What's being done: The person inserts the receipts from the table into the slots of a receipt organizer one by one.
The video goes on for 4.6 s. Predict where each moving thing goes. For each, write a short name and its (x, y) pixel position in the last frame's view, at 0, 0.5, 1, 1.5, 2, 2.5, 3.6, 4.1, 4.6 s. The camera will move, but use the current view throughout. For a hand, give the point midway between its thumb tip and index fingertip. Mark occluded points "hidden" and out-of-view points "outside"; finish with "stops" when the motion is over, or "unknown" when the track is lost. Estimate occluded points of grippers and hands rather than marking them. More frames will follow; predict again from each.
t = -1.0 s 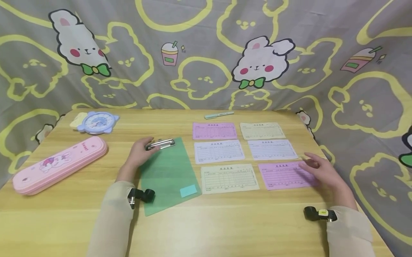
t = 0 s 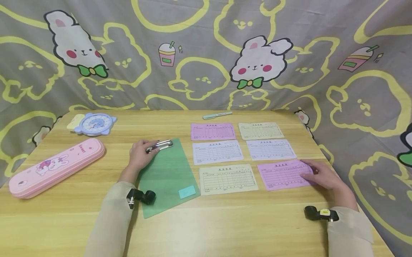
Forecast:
purple paper receipt: (287, 175) (289, 174) (292, 172) (286, 160) (238, 149) (194, 155) (164, 160) (164, 159) (162, 155)
right hand: (303, 168) (308, 165) (313, 167) (309, 155) (261, 143) (216, 146) (182, 154) (182, 153) (179, 150)

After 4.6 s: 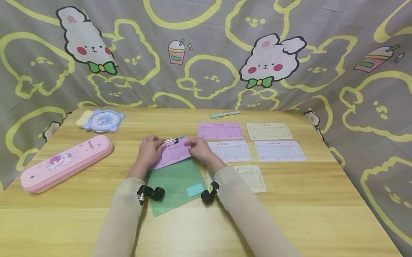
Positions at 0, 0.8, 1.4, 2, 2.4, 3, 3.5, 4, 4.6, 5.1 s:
yellow paper receipt: (248, 178) (248, 178) (248, 178) (248, 178) (248, 178) (236, 180) (236, 182) (241, 182) (234, 163) (201, 160)
right hand: (186, 149) (183, 148) (191, 147) (232, 157) (253, 166) (254, 176) (254, 174) (261, 172) (257, 151) (223, 149)

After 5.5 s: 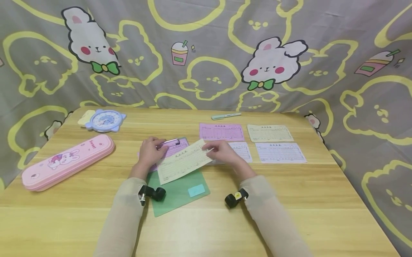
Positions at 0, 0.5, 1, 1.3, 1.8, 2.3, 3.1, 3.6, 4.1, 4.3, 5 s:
yellow paper receipt: (184, 161) (172, 160) (170, 159) (171, 157) (169, 155) (169, 153) stops
right hand: (205, 152) (190, 153) (187, 153) (186, 152) (184, 149) (184, 147) (199, 142) (236, 142) (280, 141) (295, 142) (297, 147)

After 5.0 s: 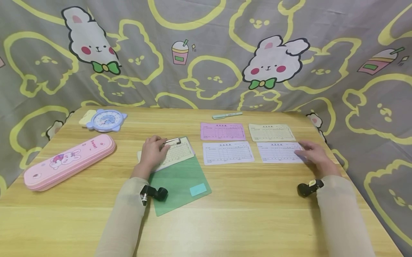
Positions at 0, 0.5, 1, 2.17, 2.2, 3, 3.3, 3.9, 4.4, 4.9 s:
white paper receipt: (281, 152) (282, 153) (284, 153) (278, 142) (275, 142) (207, 153) (191, 158) (178, 161) (173, 159) (172, 159)
right hand: (299, 147) (299, 148) (301, 148) (300, 143) (298, 143) (228, 146) (211, 150) (198, 154) (190, 153) (189, 153)

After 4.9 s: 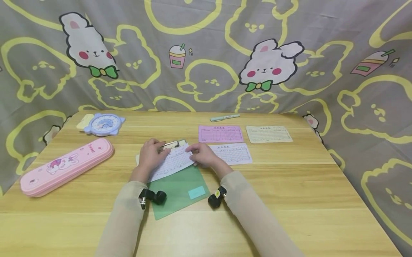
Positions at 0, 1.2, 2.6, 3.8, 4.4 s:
right hand: (188, 156) (186, 153) (191, 152) (245, 148) (244, 150)

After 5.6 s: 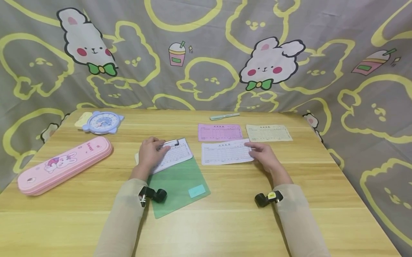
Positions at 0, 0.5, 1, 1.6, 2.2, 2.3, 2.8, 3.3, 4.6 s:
white paper receipt: (227, 152) (217, 148) (190, 161) (175, 161) (173, 158) stops
right hand: (248, 149) (239, 146) (212, 154) (193, 153) (187, 152) (187, 152) (186, 150) (184, 148) (193, 147)

